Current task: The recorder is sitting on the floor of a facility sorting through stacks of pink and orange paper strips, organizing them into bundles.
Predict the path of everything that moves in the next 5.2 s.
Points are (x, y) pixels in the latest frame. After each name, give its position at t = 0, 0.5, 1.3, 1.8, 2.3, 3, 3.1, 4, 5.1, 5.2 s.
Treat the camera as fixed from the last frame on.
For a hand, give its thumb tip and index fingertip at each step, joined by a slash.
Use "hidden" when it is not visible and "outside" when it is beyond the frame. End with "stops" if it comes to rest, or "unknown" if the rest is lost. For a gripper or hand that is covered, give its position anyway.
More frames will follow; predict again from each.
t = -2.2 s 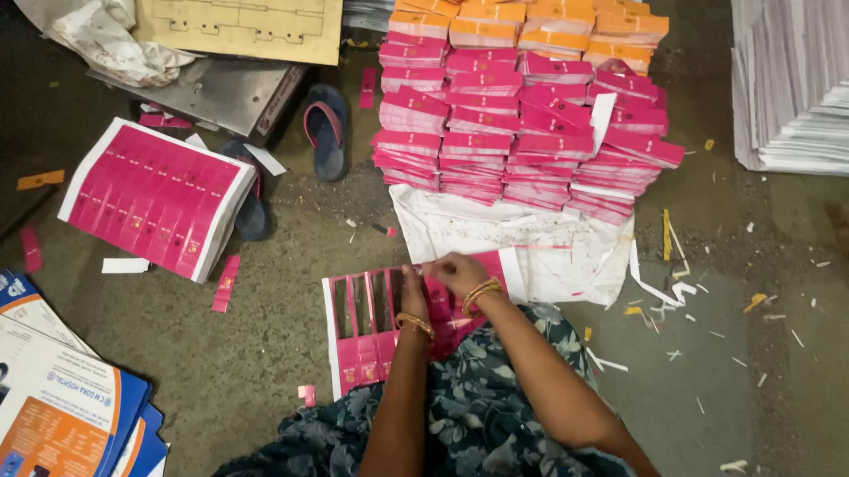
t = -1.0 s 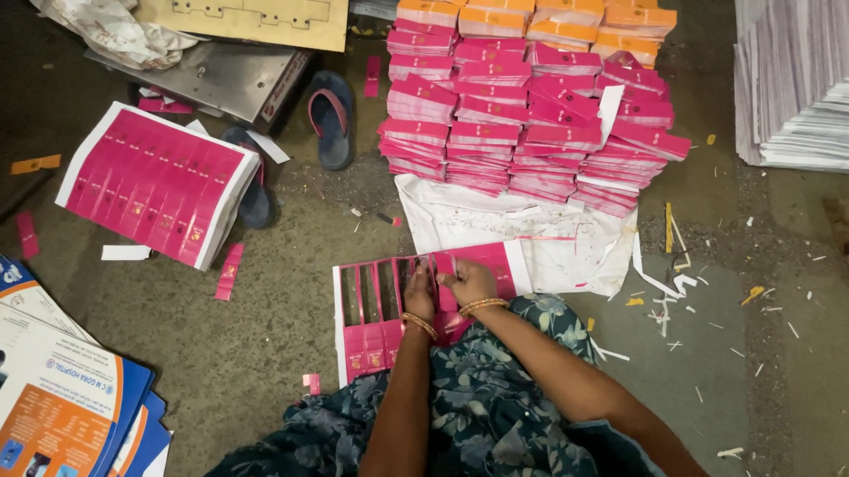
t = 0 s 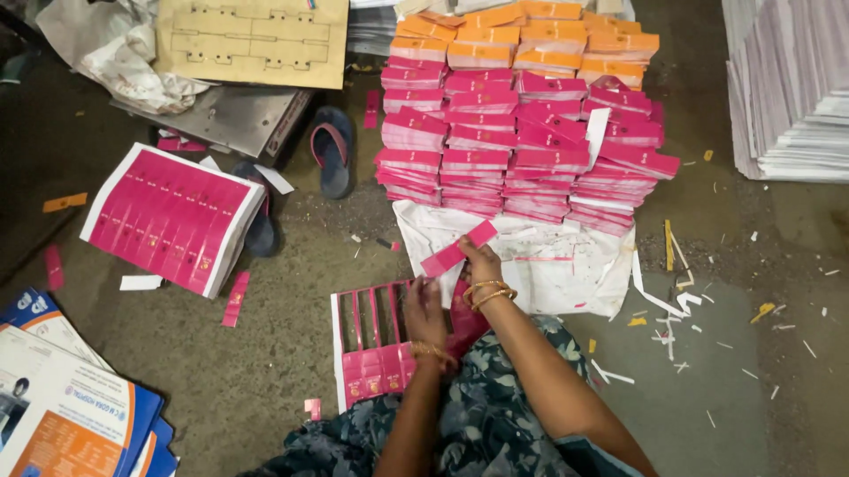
bundle of pink paper strips: (459, 248) (451, 252) (424, 268) (419, 297) (424, 325) (417, 303) (417, 300) (414, 243) (400, 149) (400, 149)
left hand: (434, 286)/(420, 278) (383, 293)/(380, 266) (420, 277)/(402, 270) (418, 301)/(430, 304) (436, 325)/(446, 326) (433, 313)/(434, 325) (434, 306)/(437, 314) (412, 245)/(414, 247) (413, 195)/(402, 219) (443, 256)/(431, 261)
right hand: (461, 239)/(466, 247) (448, 243)/(448, 246) (427, 257)/(421, 264) (417, 284)/(416, 284) (408, 284)/(399, 270) (413, 299)/(405, 289) (413, 293)/(408, 289) (453, 241)/(451, 240) (490, 238)/(489, 235) (494, 244)/(491, 244)

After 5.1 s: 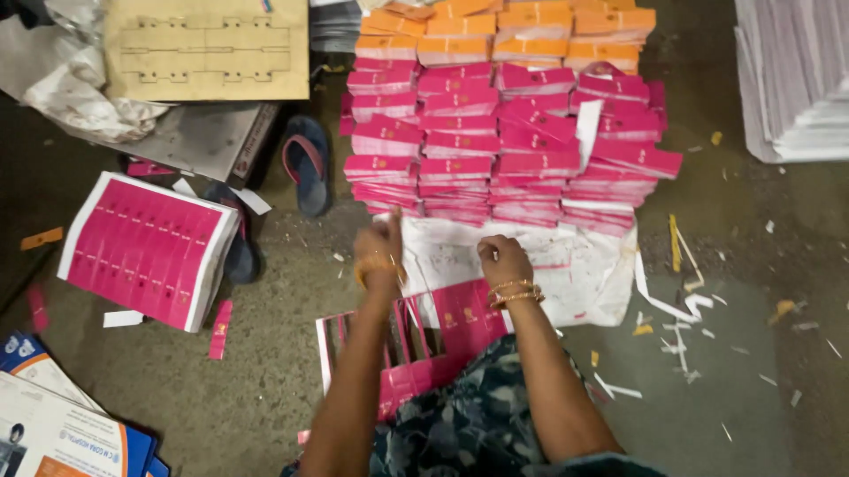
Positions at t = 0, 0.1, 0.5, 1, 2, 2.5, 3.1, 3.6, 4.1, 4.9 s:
bundle of pink paper strips: hidden hidden (445, 289) (448, 298) (445, 318) (448, 326) (468, 274) (481, 243) (452, 256) (388, 163)
left hand: (398, 208)/(391, 232) (436, 269)/(425, 273) (450, 292)/(430, 294) (421, 277)/(446, 294) (433, 292)/(443, 288) (444, 298)/(444, 288) (440, 297)/(439, 290) (457, 293)/(431, 285) (420, 266)/(424, 265) (369, 161)/(376, 172)
right hand: (484, 243)/(483, 240) (490, 248)/(487, 248) (459, 264)/(463, 265) (438, 266)/(463, 282) (453, 329)/(458, 311) (442, 340)/(439, 317) (478, 252)/(482, 269) (491, 227)/(491, 246) (466, 247)/(470, 246) (458, 248)/(457, 247)

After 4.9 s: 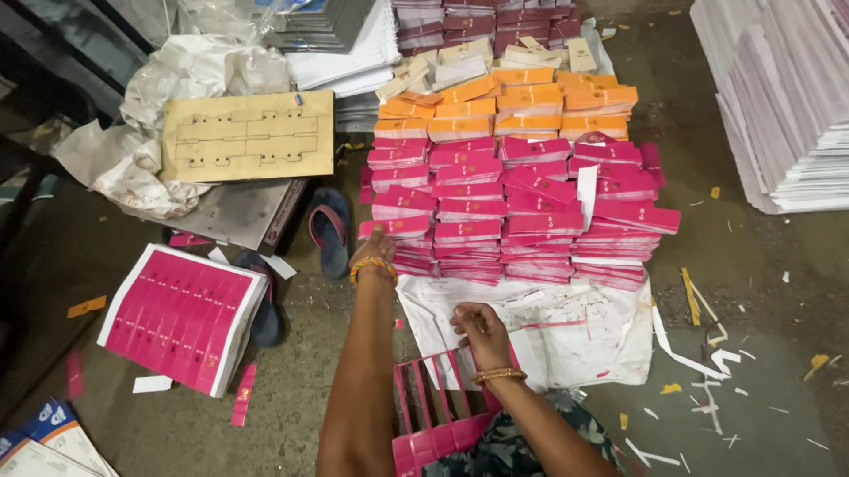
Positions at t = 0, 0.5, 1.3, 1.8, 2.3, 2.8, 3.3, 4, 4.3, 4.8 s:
pink die-cut sheet stack: (438, 421) (438, 421) (427, 421) (429, 428) (419, 431) (418, 431) (425, 433) stops
bundle of pink paper strips: hidden hidden (489, 357) (483, 359) (480, 366) (466, 363) (471, 384) (488, 328) (470, 338) (444, 339)
left hand: (376, 227)/(383, 236) (399, 260)/(395, 285) (466, 343)/(468, 355) (454, 331)/(477, 348) (456, 349)/(477, 370) (432, 344)/(476, 345) (461, 356)/(476, 351) (440, 357)/(423, 352) (456, 351)/(435, 338) (429, 354)/(422, 350)
right hand: (459, 312)/(459, 310) (494, 304)/(499, 301) (498, 324)/(518, 326) (495, 315)/(513, 334) (491, 319)/(506, 344) (463, 367)/(482, 352) (466, 401)/(466, 373) (493, 319)/(513, 307) (482, 330)/(493, 308) (476, 326)/(477, 310)

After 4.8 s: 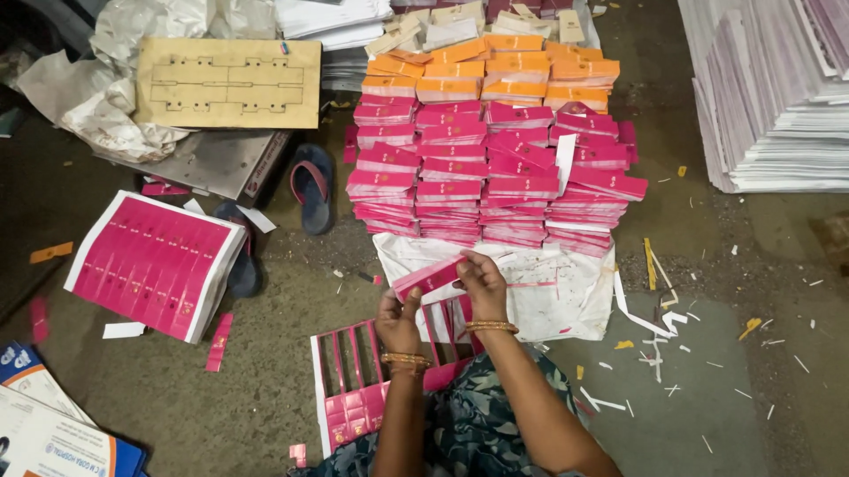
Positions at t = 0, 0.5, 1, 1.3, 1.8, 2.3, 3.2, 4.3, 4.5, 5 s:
bundle of pink paper strips: (431, 277) (440, 247) (444, 192) (448, 188) (450, 181) stops
left hand: (417, 289)/(410, 287) (427, 244)/(430, 243) (440, 188)/(450, 182) (452, 188)/(453, 183) (452, 177)/(443, 172) (451, 204)/(452, 207) (462, 283)/(453, 295) (461, 303)/(475, 300) (452, 291)/(468, 296) (459, 302)/(475, 304)
right hand: (462, 265)/(463, 252) (466, 266)/(468, 257) (453, 270)/(447, 258) (448, 275)/(440, 261) (442, 272)/(438, 260) (485, 250)/(483, 247) (477, 285)/(481, 295) (474, 285)/(488, 297) (482, 277)/(494, 287) (475, 347)/(470, 325)

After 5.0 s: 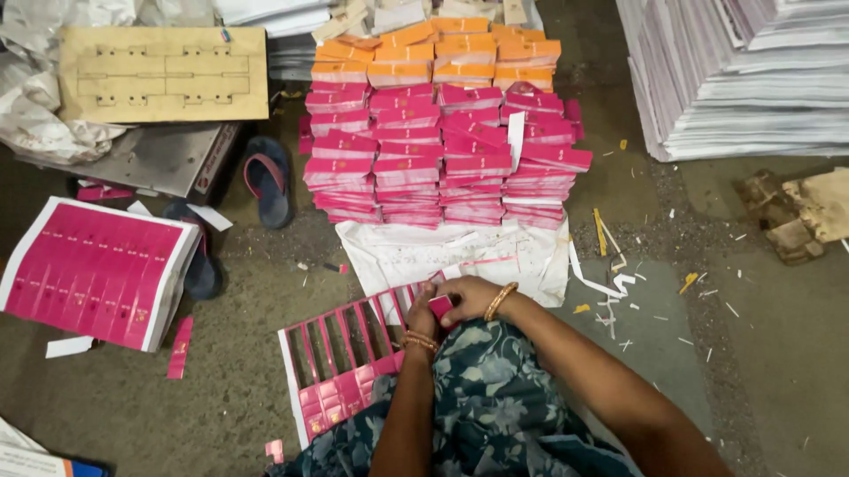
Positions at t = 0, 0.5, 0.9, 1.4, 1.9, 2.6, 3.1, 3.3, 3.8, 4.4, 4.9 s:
pink die-cut sheet stack: (381, 356) (378, 348) (378, 343) (377, 340) (374, 342) (370, 338) (373, 345) (372, 351) (373, 353) (377, 336) (377, 335)
bundle of pink paper strips: (440, 307) (449, 302) (453, 290) (442, 304) (446, 310) (455, 299) (453, 286) (453, 295) (457, 305) (451, 298) (477, 225)
left hand: (426, 284)/(442, 285) (435, 293)/(440, 287) (436, 292)/(440, 289) (437, 294)/(439, 284) (440, 295)/(441, 289) (434, 294)/(435, 287) (447, 298)/(443, 288) (442, 300)/(442, 291) (456, 329)/(438, 312) (453, 327)/(436, 308) (460, 322)/(436, 313)
right hand: (445, 324)/(439, 304) (448, 306)/(438, 293) (449, 292)/(449, 291) (445, 310)/(436, 300) (444, 314)/(439, 302) (440, 282)/(443, 287) (454, 291)/(459, 290) (451, 298)/(452, 294) (459, 319)/(448, 304) (449, 303)/(450, 298) (474, 222)/(473, 228)

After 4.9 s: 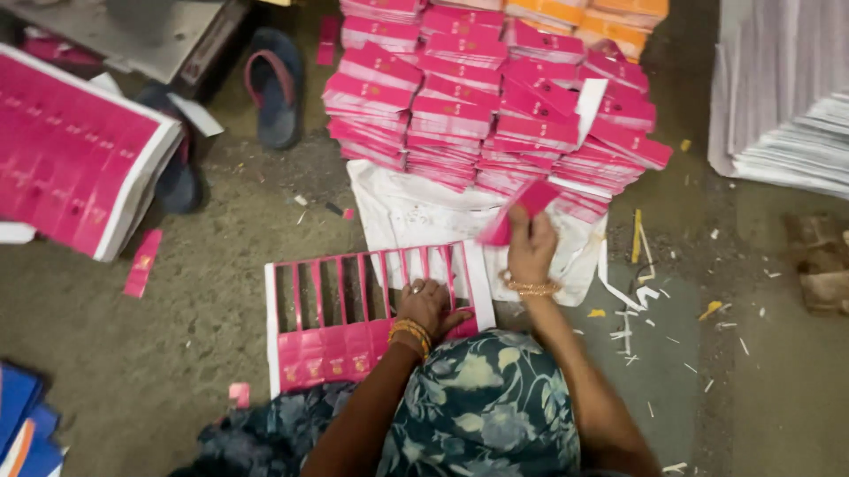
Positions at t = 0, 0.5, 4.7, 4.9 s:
bundle of pink paper strips: (519, 212) (501, 228) (613, 69) (604, 85)
left hand: (470, 312)/(443, 296) (463, 304)/(447, 300) (380, 330)/(383, 322) (368, 350)/(359, 336)
right hand: (518, 208)/(513, 213) (507, 215)/(507, 237) (569, 102)/(566, 92) (553, 110)/(564, 100)

